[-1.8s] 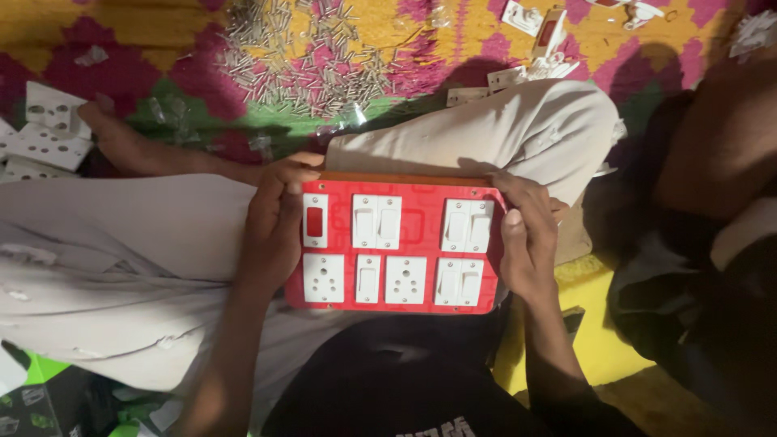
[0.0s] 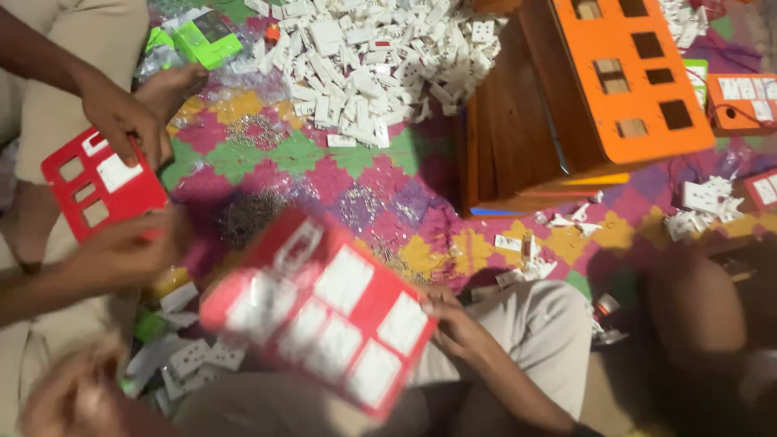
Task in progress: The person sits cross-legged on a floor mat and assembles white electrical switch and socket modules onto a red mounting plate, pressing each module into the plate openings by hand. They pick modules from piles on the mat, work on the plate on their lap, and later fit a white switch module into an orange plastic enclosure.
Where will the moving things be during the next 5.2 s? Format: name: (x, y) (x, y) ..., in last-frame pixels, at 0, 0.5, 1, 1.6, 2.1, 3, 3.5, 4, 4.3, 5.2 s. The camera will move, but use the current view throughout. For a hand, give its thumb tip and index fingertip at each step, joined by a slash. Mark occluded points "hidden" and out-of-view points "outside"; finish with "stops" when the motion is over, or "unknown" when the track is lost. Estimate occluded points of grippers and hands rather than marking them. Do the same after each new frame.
left hand: (181, 232)/(180, 205) (232, 217)/(226, 208) (318, 334)/(307, 326) (355, 328)/(348, 309) outside outside outside outside outside outside

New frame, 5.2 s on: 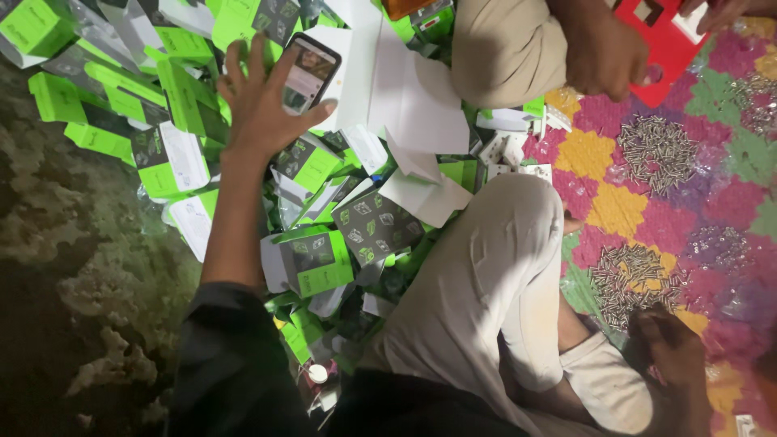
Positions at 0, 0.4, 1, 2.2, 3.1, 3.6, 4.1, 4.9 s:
left hand: (331, 116)/(297, 54) (324, 126)/(285, 63) (354, 131)/(314, 79) (543, 316)/(544, 317) (548, 321)/(546, 321) (589, 306)/(586, 312) (615, 334)/(616, 336) (574, 323)/(572, 323)
right hand: (644, 319)/(641, 311) (642, 321)/(637, 319) (643, 320)/(652, 307) (594, 356)/(599, 347) (563, 332)/(568, 325) (602, 325)/(609, 300) (676, 312)/(672, 305) (662, 353)/(662, 348)

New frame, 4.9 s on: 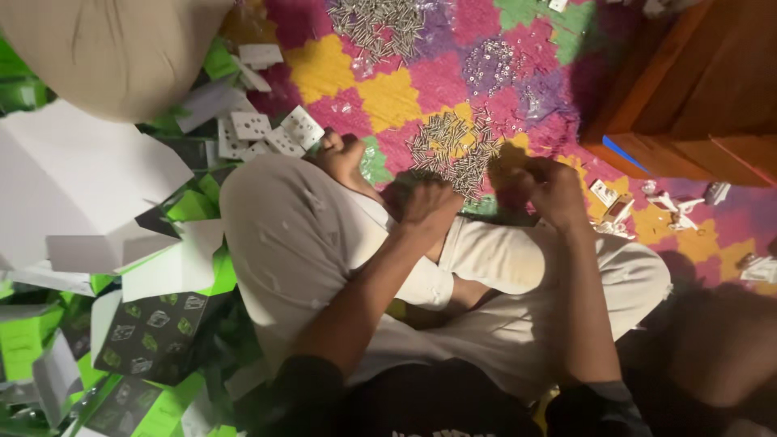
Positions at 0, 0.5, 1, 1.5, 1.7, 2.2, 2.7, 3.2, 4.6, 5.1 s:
crumpled clear plastic scraps: hidden hidden (393, 206) (400, 176) (403, 160) (393, 139) (391, 144) (389, 140) (386, 129) (387, 132)
left hand: (449, 205)/(450, 205) (430, 207)/(427, 205) (390, 184)/(384, 177) (395, 166)/(386, 154) (398, 155)/(386, 144) (399, 137)/(384, 135) (399, 143)/(386, 138) (395, 140)/(382, 137) (395, 129)/(383, 129) (395, 131)/(384, 131)
right hand: (521, 177)/(519, 171) (490, 200)/(495, 187) (477, 196)/(477, 189) (467, 204)/(470, 199) (449, 201)/(446, 197) (440, 224)/(432, 218) (431, 228)/(427, 221) (496, 128)/(495, 124) (465, 157)/(465, 150) (468, 156)/(470, 147)

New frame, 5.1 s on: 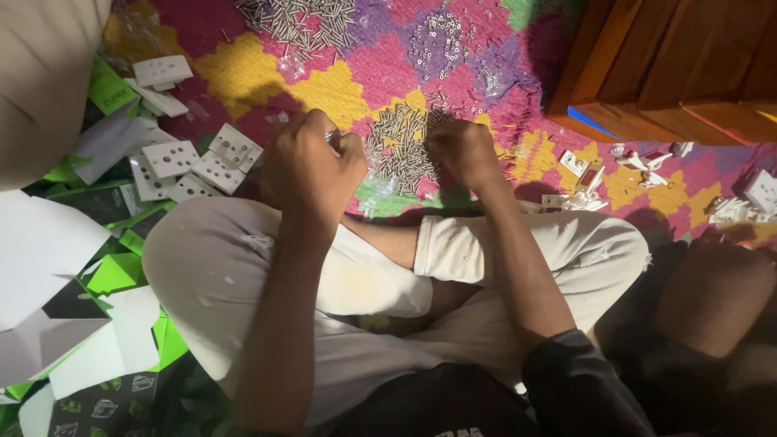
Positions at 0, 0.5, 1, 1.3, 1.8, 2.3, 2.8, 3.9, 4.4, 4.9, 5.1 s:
right hand: (429, 143)/(429, 133) (417, 133)/(420, 128) (445, 104)/(442, 104) (461, 90)/(459, 92) (446, 102)/(450, 96) (460, 98)/(462, 102) (486, 107)/(484, 105) (457, 123)/(454, 122) (446, 121)/(444, 111) (441, 117)/(437, 101) (432, 126)/(429, 110)

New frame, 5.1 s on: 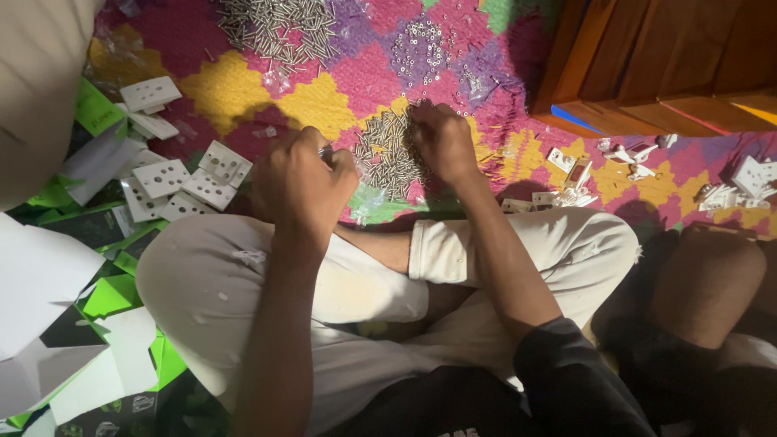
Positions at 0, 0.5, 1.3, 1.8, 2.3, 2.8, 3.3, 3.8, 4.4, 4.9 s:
small pile of metal screws: (388, 153) (388, 153) (388, 153) (388, 153) (388, 153) (388, 153) (388, 153) (388, 153) (405, 161) (411, 162)
left hand: (335, 153)/(319, 151) (333, 153)/(319, 153) (336, 152)/(317, 150) (332, 155)/(319, 143) (326, 159)/(322, 139) (343, 159)/(334, 131) (213, 304)/(209, 282) unknown
right hand: (420, 130)/(416, 115) (409, 115)/(406, 100) (380, 135)/(381, 122) (384, 137)/(389, 130) (384, 135)/(387, 127) (397, 125)/(401, 119) (376, 173)/(374, 174) (294, 395)/(257, 364) (422, 155)/(433, 132) (422, 129)/(421, 122)

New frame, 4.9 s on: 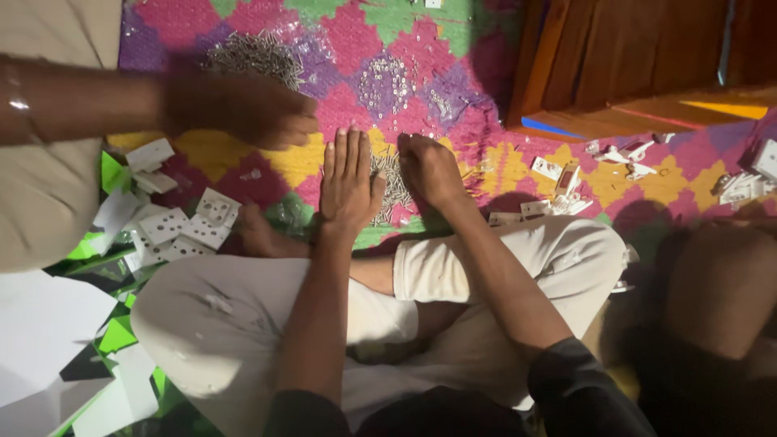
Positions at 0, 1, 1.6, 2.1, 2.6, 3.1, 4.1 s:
orange enclosure with cutouts: hidden outside outside outside outside (429, 315) (402, 313)
left hand: (384, 173)/(363, 131) (399, 204)/(392, 158) (416, 228)/(415, 212) (419, 219)/(420, 208) (416, 214)/(416, 200) (300, 256)/(308, 219) (325, 288)/(330, 273)
right hand: (404, 153)/(401, 146) (394, 173)/(384, 156) outside outside outside (458, 366)/(418, 321) (474, 238)/(459, 230)

